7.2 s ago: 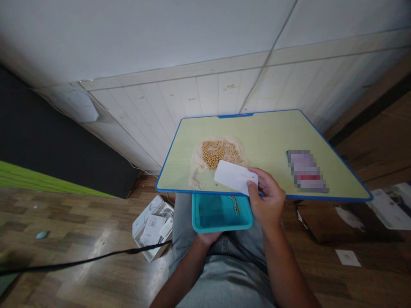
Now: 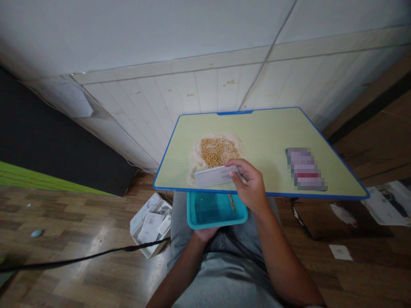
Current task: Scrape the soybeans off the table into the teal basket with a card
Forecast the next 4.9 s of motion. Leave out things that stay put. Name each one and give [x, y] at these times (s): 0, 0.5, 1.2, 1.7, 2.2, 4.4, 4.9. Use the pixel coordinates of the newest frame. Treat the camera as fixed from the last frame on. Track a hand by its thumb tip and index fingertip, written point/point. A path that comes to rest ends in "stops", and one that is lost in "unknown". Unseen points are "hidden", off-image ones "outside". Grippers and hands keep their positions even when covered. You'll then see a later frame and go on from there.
white card: [216, 176] [239, 168] [225, 180] [233, 180] [241, 182] [249, 177] [257, 173]
right hand: [225, 169]/[221, 167] [249, 172]/[251, 164] [233, 187]/[232, 175] [240, 184]/[250, 178] [247, 184]/[248, 173] [250, 183]/[247, 175] [262, 178]/[262, 170]

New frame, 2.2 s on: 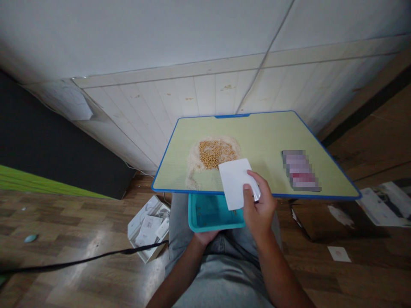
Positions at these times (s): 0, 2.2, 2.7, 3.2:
white card: [238, 183] [247, 179] [253, 175] [275, 156]
right hand: [244, 185]/[245, 174] [248, 184]/[244, 177] [259, 179]/[259, 172] [279, 159]/[283, 161]

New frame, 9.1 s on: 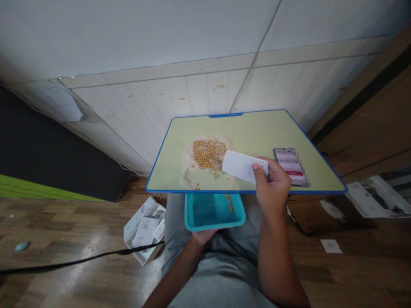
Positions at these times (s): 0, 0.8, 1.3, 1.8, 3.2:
white card: [245, 167] [246, 169] [245, 169] [246, 169] [238, 175]
right hand: [252, 162]/[250, 163] [252, 164]/[252, 165] [250, 163]/[254, 164] [251, 165]/[254, 164] [243, 167]/[243, 167]

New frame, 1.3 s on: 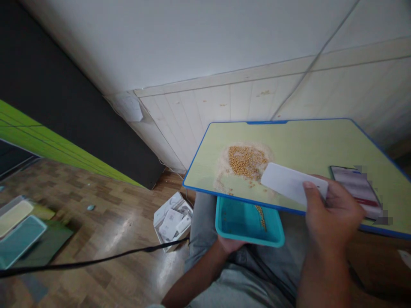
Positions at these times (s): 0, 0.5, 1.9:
white card: [292, 184] [293, 184] [282, 189]
right hand: [301, 178]/[304, 180] [302, 181]/[304, 180] [290, 181]/[288, 181]

